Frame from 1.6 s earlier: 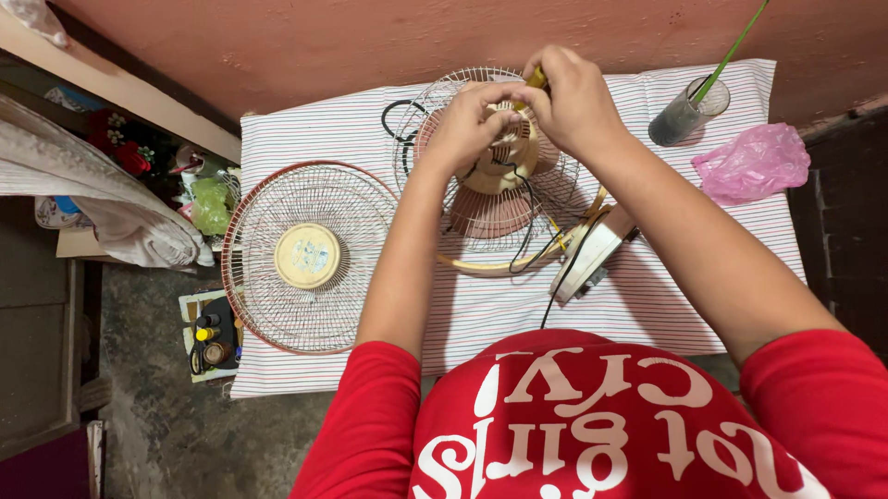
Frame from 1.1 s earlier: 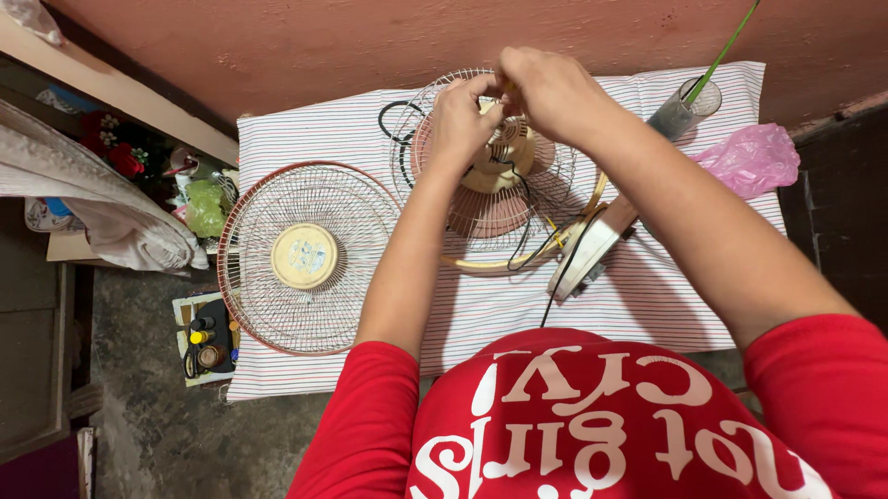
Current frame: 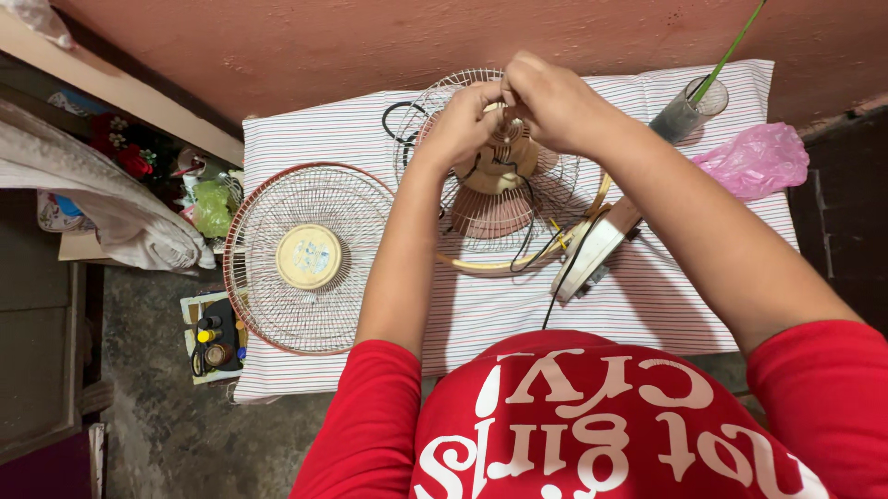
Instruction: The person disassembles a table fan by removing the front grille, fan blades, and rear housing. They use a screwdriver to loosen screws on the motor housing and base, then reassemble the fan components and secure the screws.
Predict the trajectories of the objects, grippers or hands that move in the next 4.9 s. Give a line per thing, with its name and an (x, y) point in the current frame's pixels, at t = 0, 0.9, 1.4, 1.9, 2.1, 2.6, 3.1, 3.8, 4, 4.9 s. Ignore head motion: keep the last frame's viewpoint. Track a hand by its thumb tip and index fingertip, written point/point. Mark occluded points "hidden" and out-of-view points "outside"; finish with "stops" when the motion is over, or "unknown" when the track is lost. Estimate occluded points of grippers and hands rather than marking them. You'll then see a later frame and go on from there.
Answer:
yellow-handled screwdriver: hidden hidden (443, 85) (446, 109) (450, 110) (561, 102) (553, 109) (566, 112) (559, 115) (551, 123)
left hand: (505, 115)/(514, 100) (508, 120)/(510, 104) (462, 107)/(450, 95) (462, 129)/(451, 118) (467, 130)/(455, 117) (492, 114)/(472, 87) (449, 128)/(445, 119) (451, 129)/(447, 121) (454, 130)/(449, 121) (459, 128)/(456, 118)
right hand: (511, 112)/(514, 94) (537, 116)/(529, 113) (514, 120)/(515, 106) (509, 136)/(511, 126) (511, 129)/(504, 115) (541, 98)/(548, 92) (546, 101)/(553, 100) (559, 122)/(556, 118) (560, 130)/(553, 125) (546, 133)/(541, 134)

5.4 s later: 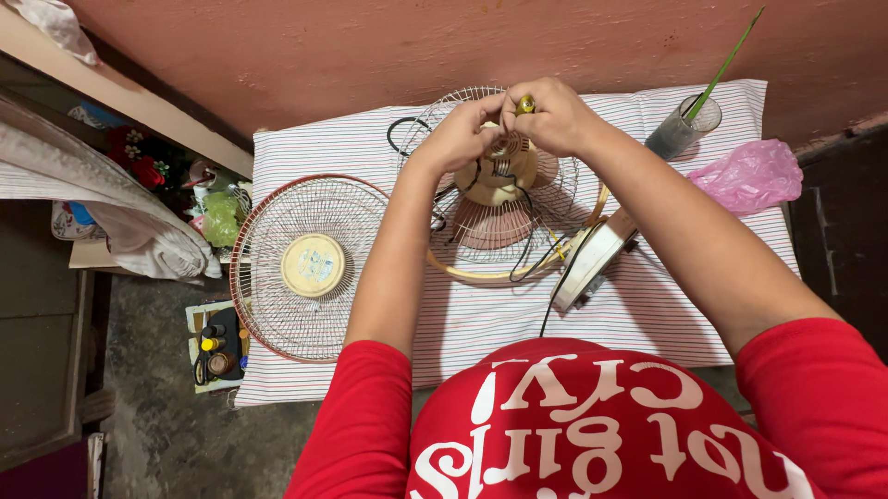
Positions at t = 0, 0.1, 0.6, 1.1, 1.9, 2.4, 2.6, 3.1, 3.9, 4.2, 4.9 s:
yellow-handled screwdriver: (524, 107) (522, 107) (517, 99) (522, 107) (646, 155) (702, 177) (743, 205) (748, 226) (674, 205) stops
table fan: (513, 207) (513, 207) (513, 207) (513, 207) (513, 207) (513, 207) (513, 207) (513, 207) (513, 207) (534, 180) (524, 178)
cream motor cover: (497, 166) (497, 166) (499, 162) (497, 162) (510, 166) (513, 144) stops
small metal screw: hidden hidden hidden hidden hidden hidden hidden hidden (524, 151) (581, 180) (757, 241)
left hand: (504, 133)/(522, 103) (505, 132)/(517, 99) (509, 126)/(503, 103) (503, 126)/(509, 112) (528, 126)/(515, 84) (516, 141)/(518, 132) (518, 139)/(514, 129) (510, 96)/(495, 101) (515, 143)/(533, 138) (576, 169)/(589, 169) (773, 278)/(756, 235)
right hand: (516, 124)/(514, 124) (515, 125)/(512, 119) (515, 117)/(512, 93) (524, 116)/(514, 108) (549, 95)/(538, 88) (703, 173)/(699, 169) (747, 198)/(743, 200) (743, 227)/(733, 225) (684, 202)/(687, 178) (688, 210)/(690, 191) (761, 251)/(762, 240)

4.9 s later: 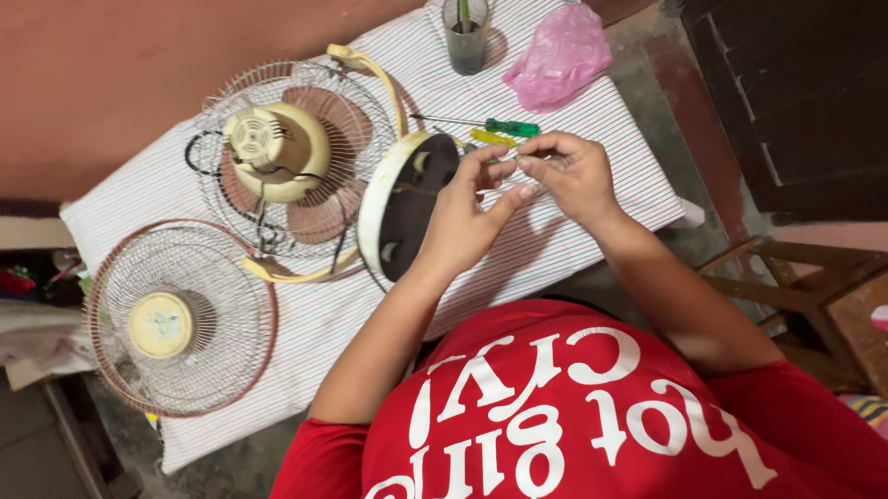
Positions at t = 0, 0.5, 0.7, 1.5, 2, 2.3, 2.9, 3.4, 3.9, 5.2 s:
table fan: (312, 180) (312, 180) (312, 180) (312, 180) (312, 180) (312, 180) (368, 182) (375, 176) (383, 171) (405, 155)
cream motor cover: (276, 150) (276, 150) (276, 150) (276, 150) (276, 150) (276, 150) (307, 155) (307, 149) (314, 148) (318, 115)
pink plastic bag: (558, 58) (546, 58) (536, 50) (533, 55) (527, 62) (534, 54) stops
left hand: (520, 197)/(499, 158) (559, 154)/(535, 135) (559, 114)/(546, 70) (565, 123)/(543, 69) (545, 122)/(534, 71) (510, 125)/(484, 74) (268, 226)/(258, 218) (267, 229)/(254, 222) (281, 229)/(263, 252) (304, 134)/(299, 124)
right hand: (528, 165)/(525, 153) (568, 78)/(573, 66) (552, 81)/(554, 73) (548, 66)/(551, 46) (561, 78)/(560, 68) (506, 81)/(501, 69) (311, 177)/(267, 106) (317, 158)/(276, 106) (331, 167)/(273, 97) (357, 152)/(308, 97)

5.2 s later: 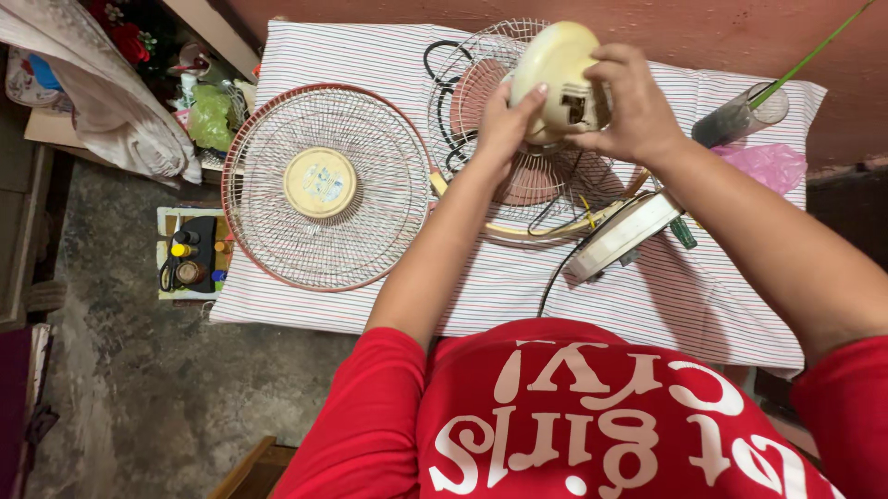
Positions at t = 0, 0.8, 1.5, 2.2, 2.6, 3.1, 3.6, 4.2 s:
cream motor cover: (562, 83) (597, 77) (641, 93) (587, 104) (610, 79) (646, 36) (614, 79) (614, 79)
left hand: (540, 90)/(527, 77) (567, 49)/(587, 45) (630, 120)/(619, 61) (566, 160)/(565, 88) (547, 171)/(553, 106) (594, 157)/(581, 97) (474, 134)/(431, 107) (461, 110)/(451, 120)
right hand: (576, 137)/(598, 68) (622, 78)/(654, 34) (664, 121)/(669, 66) (638, 136)/(647, 115) (627, 128)/(634, 105) (638, 110)/(662, 59) (637, 143)/(686, 82) (653, 182)/(711, 148)

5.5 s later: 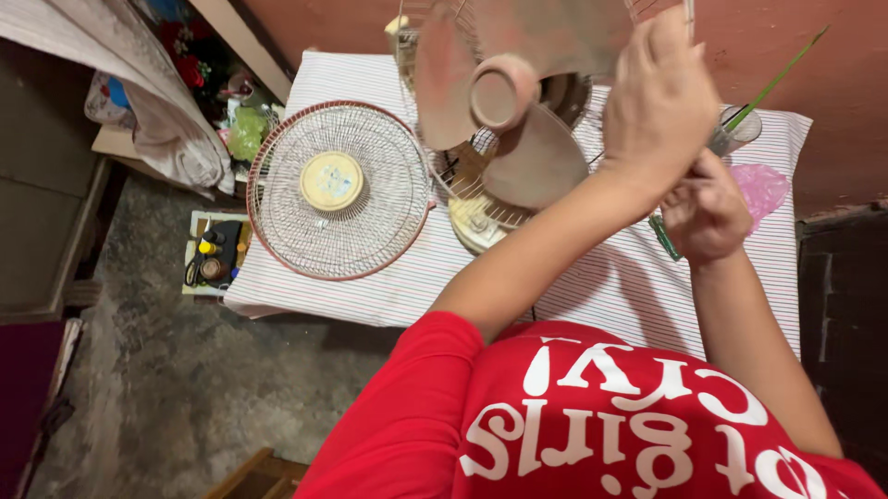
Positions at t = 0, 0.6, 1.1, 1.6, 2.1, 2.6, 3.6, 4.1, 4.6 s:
table fan: (511, 125) (571, 133) (547, 178) (549, 172) (524, 145) (492, 150) (547, 126) (569, 104) (569, 104)
left hand: (696, 48)/(678, 19) (607, 146)/(546, 77) unknown
right hand: (710, 188)/(673, 155) (636, 181)/(660, 146) (592, 200)/(623, 166) (584, 227)/(616, 192) (569, 250)/(597, 212) (563, 254)/(585, 226) (624, 209)/(640, 162) (593, 181)/(598, 135) (653, 179)/(660, 176)

